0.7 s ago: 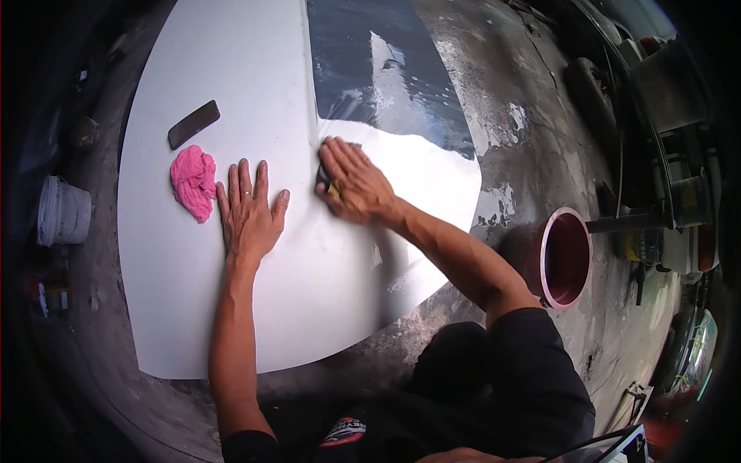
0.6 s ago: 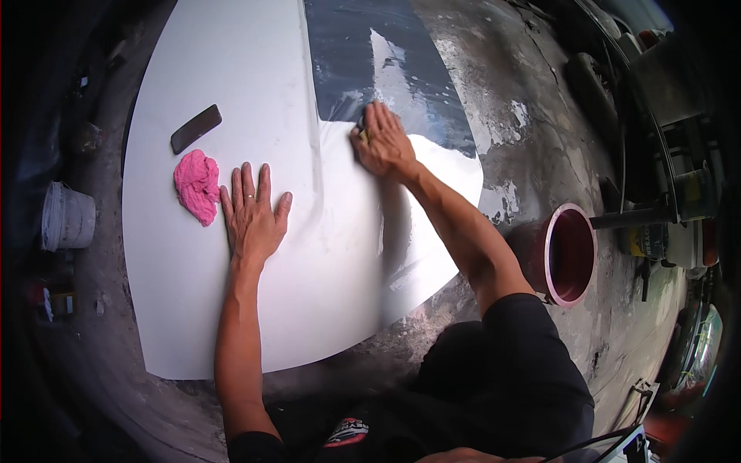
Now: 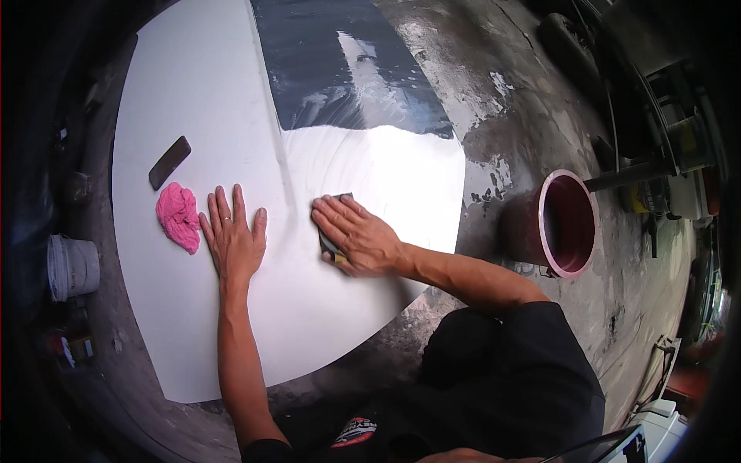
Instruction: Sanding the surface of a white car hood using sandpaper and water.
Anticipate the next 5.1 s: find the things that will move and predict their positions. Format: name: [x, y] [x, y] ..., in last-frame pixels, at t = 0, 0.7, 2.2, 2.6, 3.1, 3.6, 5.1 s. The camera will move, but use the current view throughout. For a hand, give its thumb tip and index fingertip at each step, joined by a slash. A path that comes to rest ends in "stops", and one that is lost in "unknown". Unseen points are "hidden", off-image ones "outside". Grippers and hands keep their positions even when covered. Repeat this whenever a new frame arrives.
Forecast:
dark sandpaper wrapped around a sanding block: [337, 228] [331, 177] [410, 207] [412, 232] [422, 176] [392, 148] [372, 123]
right hand: [334, 201]/[334, 161] [313, 192]/[320, 151] [396, 215]/[407, 181] [404, 228]/[412, 192] [406, 191]/[418, 157] [374, 161]/[390, 132] [355, 134]/[372, 106]

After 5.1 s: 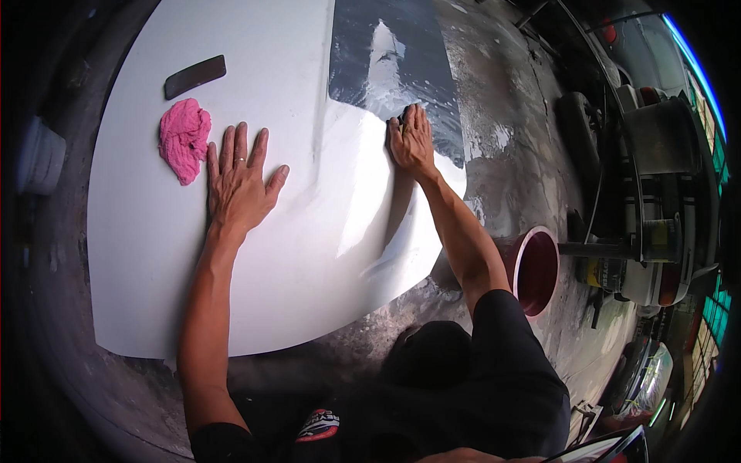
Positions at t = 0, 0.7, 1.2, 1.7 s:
dark sandpaper wrapped around a sanding block: [406, 127] [440, 168] [439, 175] [412, 274]
right hand: [389, 131]/[410, 112] [419, 169]/[436, 150] [425, 176]/[445, 163] [402, 257]/[418, 231]

